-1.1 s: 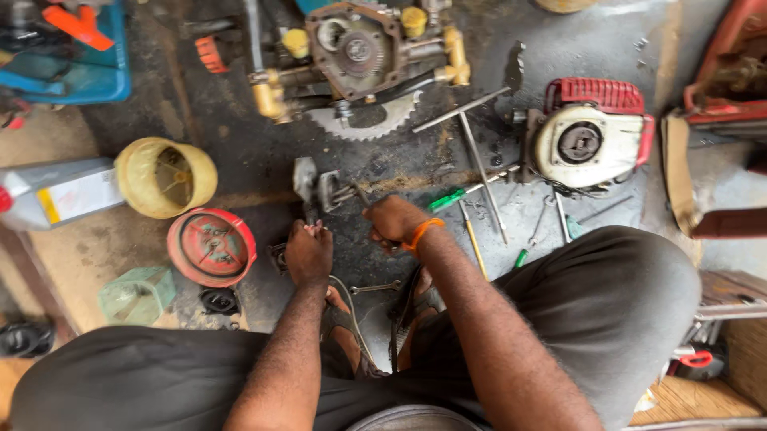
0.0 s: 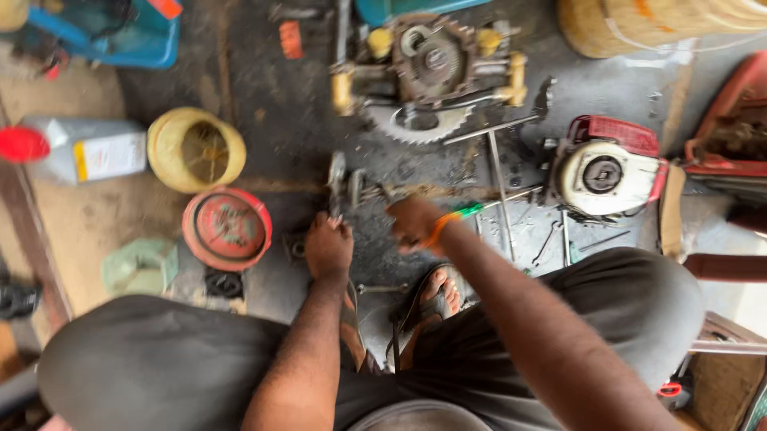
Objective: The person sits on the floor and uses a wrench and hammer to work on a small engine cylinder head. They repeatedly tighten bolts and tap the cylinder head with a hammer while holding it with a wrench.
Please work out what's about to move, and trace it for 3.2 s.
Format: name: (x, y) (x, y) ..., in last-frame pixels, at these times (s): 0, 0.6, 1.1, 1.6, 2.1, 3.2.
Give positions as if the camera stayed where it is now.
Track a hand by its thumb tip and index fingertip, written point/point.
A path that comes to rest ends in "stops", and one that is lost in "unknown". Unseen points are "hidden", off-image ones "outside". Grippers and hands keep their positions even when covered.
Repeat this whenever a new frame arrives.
steel-handled hammer: (397, 211) (381, 218) (409, 217) (414, 221) (412, 225) (394, 258)
grey metal wrench: (336, 195) (326, 196) (343, 200) (342, 202) (343, 203) (361, 196)
small metal cylinder head: (357, 188) (349, 192) (362, 189) (364, 192) (361, 193) (381, 182)
left hand: (344, 220)/(332, 220) (336, 221)/(324, 221) (345, 222)/(331, 220) (346, 220)/(333, 221) (344, 219)/(331, 220) (373, 214)/(352, 218)
right hand: (384, 215)/(379, 222) (375, 207)/(379, 226) (417, 222)/(423, 243) (419, 226)/(420, 245) (415, 223)/(419, 245) (371, 186)/(393, 165)

